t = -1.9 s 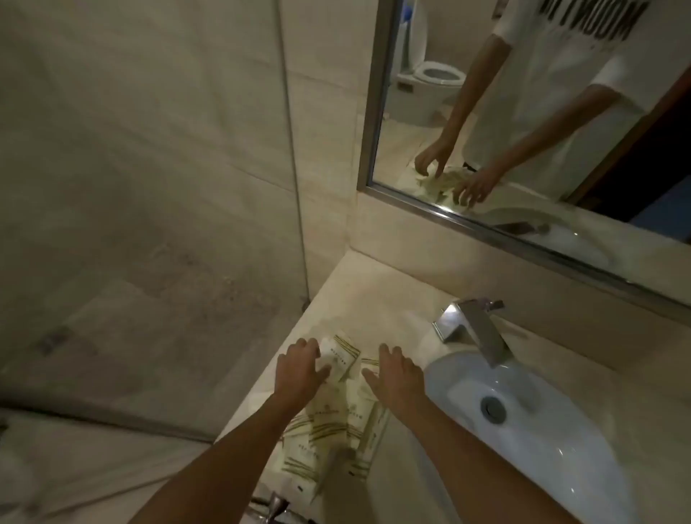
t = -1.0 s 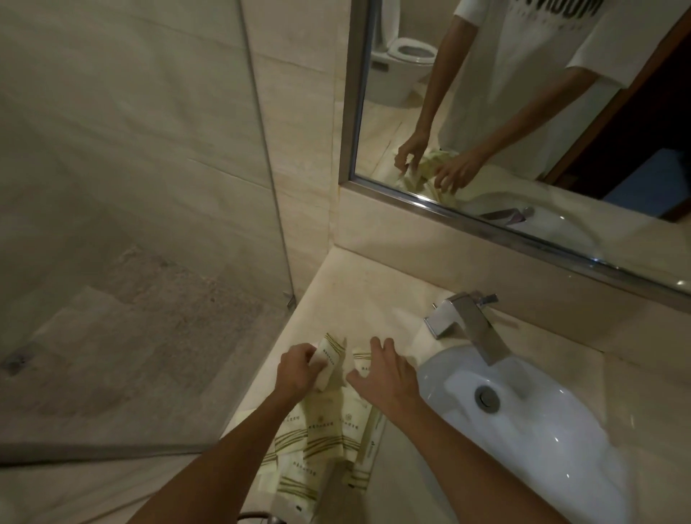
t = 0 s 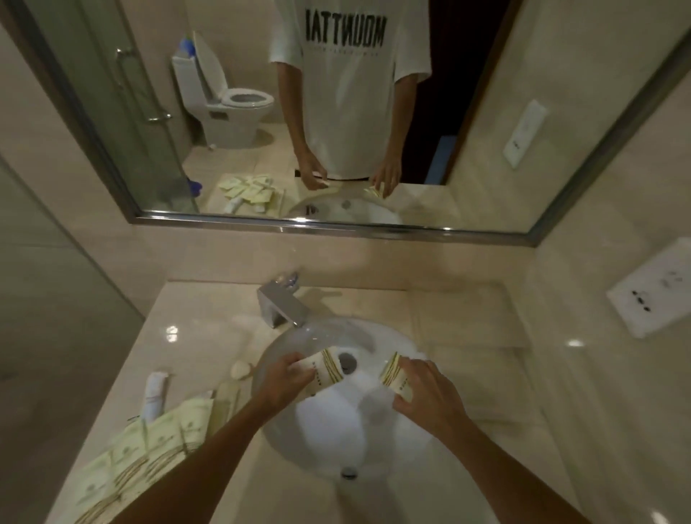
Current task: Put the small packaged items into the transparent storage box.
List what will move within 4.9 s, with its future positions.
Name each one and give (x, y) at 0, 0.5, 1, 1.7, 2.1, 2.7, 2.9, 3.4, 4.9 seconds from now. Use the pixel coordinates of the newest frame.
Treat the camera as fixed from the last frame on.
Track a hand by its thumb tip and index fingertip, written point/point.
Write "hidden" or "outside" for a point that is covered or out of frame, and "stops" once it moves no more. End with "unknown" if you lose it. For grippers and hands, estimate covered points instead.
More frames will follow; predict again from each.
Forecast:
small cream striped packet: (321, 371) (390, 381) (402, 377) (415, 372) (444, 371) (457, 384) (459, 386) (463, 386) (453, 387)
small cream striped packet: (398, 375) (471, 387) (459, 380) (451, 383) (465, 386) hidden hidden hidden hidden
left hand: (316, 372)/(311, 373) (388, 379)/(385, 377) (404, 375)/(388, 370) (411, 368)/(407, 360) (436, 367)/(436, 355) (442, 375)/(451, 361) (446, 380)/(451, 360) (452, 375)/(450, 361) (165, 455)/(154, 439)
right hand: (395, 404)/(401, 367) (478, 418)/(470, 372) (464, 397)/(454, 360) (450, 395)/(445, 370) (494, 366)/(494, 356) (509, 367)/(505, 360) (508, 365)/(502, 358) (505, 361)/(499, 355) (235, 405)/(237, 406)

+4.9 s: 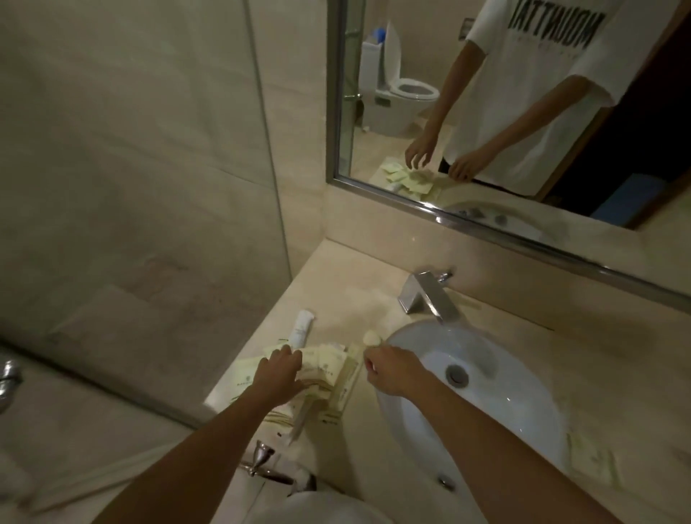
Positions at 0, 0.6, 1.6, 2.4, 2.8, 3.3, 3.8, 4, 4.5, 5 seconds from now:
small cream striped packet: (244, 380) hidden (243, 376) (388, 349) (486, 388) (548, 410) (556, 413) (557, 417) (563, 426) (607, 450)
small cream striped packet: (275, 365) (275, 365) (272, 356) (432, 360) (550, 420) (636, 456) (608, 457) (606, 459) (601, 458) (627, 473)
left hand: (303, 380)/(298, 363) (256, 384)/(255, 354) (252, 379)/(243, 360) (382, 348)/(375, 341) (475, 391)/(475, 367) (536, 398)/(531, 393) (546, 399)/(540, 394) (550, 404)/(544, 400) (559, 413)/(553, 410) (596, 429)/(598, 425)
right hand: (372, 367)/(372, 369) (314, 369)/(317, 352) (267, 355)/(271, 343) (423, 355)/(430, 335) (549, 414)/(558, 399) (629, 448)/(642, 441) (600, 452)/(615, 447) (597, 458)/(614, 449) (591, 455)/(601, 439) (654, 472)/(657, 463)

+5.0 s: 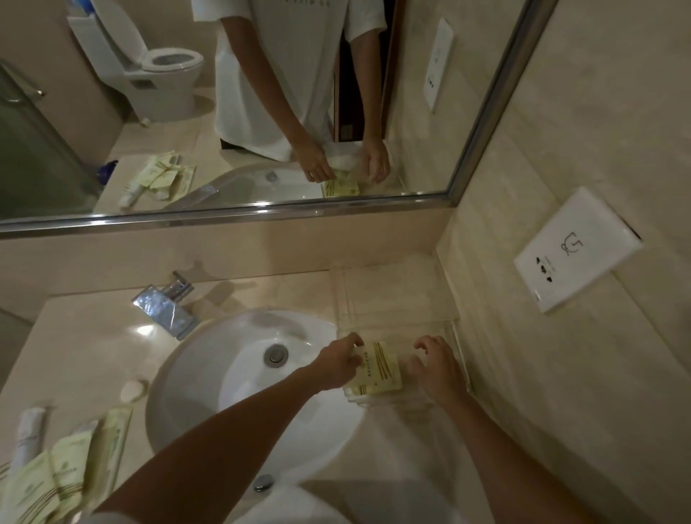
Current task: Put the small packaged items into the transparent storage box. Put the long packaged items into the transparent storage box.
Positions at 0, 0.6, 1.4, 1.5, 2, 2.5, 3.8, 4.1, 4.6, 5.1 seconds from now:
small cream striped packet: (32, 493) (32, 493) (32, 493) (32, 493) (32, 493) hidden (27, 494) outside outside outside
small cream striped packet: (70, 466) (70, 466) (70, 466) (70, 466) (70, 466) (70, 466) (70, 466) (70, 466) (66, 477) (54, 466)
left hand: (355, 355)/(360, 348) (369, 360)/(369, 349) (361, 353)/(353, 338) (345, 348)/(338, 337) (232, 375)/(231, 366) (83, 455)/(84, 438) (31, 469)/(31, 458) outside outside outside
right hand: (414, 358)/(415, 348) (423, 354)/(421, 348) (412, 344)/(409, 340) (405, 341)/(400, 336) (312, 347)/(300, 350) (172, 401)/(155, 411) (80, 438)/(91, 439) (76, 442)/(92, 439) (46, 469)/(104, 422) (47, 467)/(69, 440)

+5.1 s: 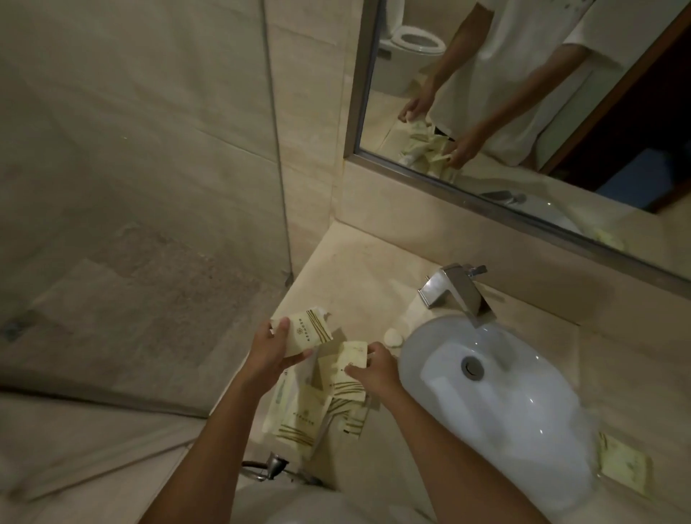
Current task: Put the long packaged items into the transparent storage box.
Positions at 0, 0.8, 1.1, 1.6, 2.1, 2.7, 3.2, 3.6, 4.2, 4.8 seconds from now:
small cream striped packet: (306, 331) (418, 356) (471, 378) (579, 416) (643, 431) (635, 433) (647, 440) outside (687, 493) (679, 497)
small cream striped packet: (351, 371) (495, 397) (566, 427) outside outside (687, 492) outside outside hidden hidden
left hand: (289, 319)/(292, 324) (417, 356)/(410, 347) (471, 378)/(467, 366) (580, 420)/(561, 389) (634, 432)/(626, 411) (630, 426)/(624, 416) (643, 424)/(638, 421) outside (678, 463)/(682, 463) (684, 494)/(681, 466)
right hand: (346, 369)/(359, 355) (495, 395)/(497, 378) (561, 427)/(572, 408) outside outside (681, 494)/(678, 475) (689, 490)/outside outside outside outside

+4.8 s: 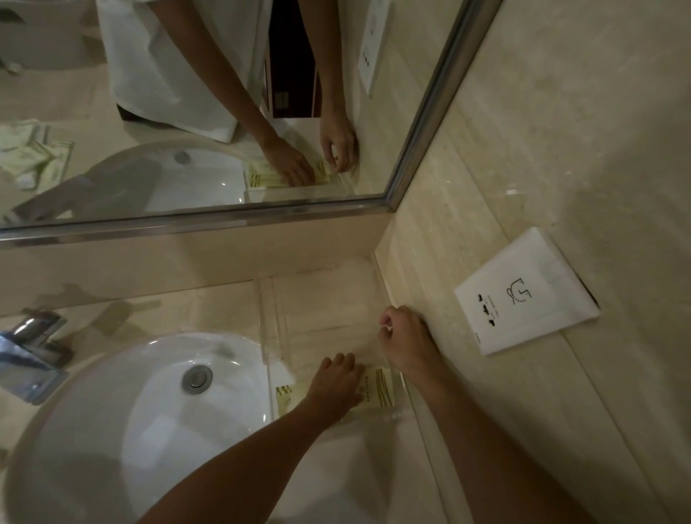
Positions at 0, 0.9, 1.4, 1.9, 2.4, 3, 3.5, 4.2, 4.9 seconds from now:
small cream striped packet: outside outside outside outside outside outside outside outside (197, 449)
small cream striped packet: outside outside outside outside outside outside outside (98, 497) (331, 413)
left hand: (361, 391)/(359, 362) (293, 359)/(293, 354) (97, 449)/(97, 442) outside outside outside outside outside (214, 454)/(203, 427)
right hand: (383, 326)/(381, 324) (355, 338)/(348, 339) (203, 405)/(201, 406) outside outside outside outside outside/(99, 488) (335, 416)/(338, 391)

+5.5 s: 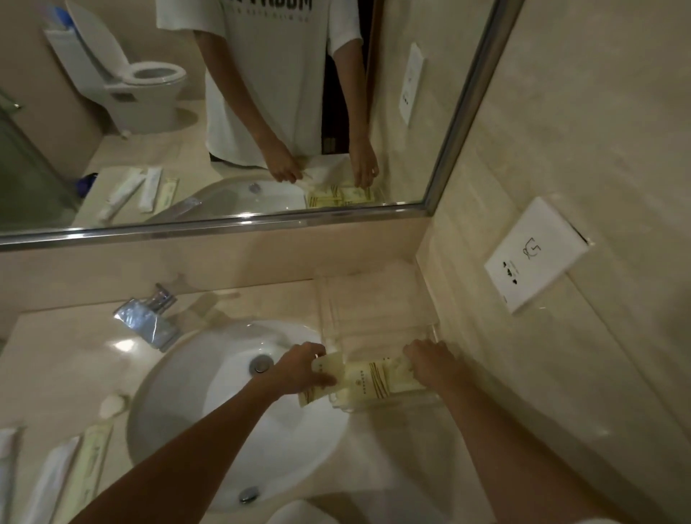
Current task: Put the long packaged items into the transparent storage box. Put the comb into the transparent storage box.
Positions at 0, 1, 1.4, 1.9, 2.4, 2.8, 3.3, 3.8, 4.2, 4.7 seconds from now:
small cream striped packet: (322, 377) (372, 358) (409, 373) stops
left hand: (338, 376)/(327, 360) (364, 360)/(366, 344) (397, 364)/(404, 351) (407, 371)/(405, 349) (362, 345)/(365, 338) (268, 367)/(273, 367) (125, 459)/(127, 452) outside outside outside
right hand: (420, 359)/(412, 355) (436, 349)/(417, 333) (440, 326)/(428, 299) (442, 337)/(429, 322) (419, 341)/(409, 342) (336, 344)/(336, 348) (194, 409)/(180, 413) (78, 471)/(81, 470) (57, 502)/(66, 486) (55, 509)/(91, 462)

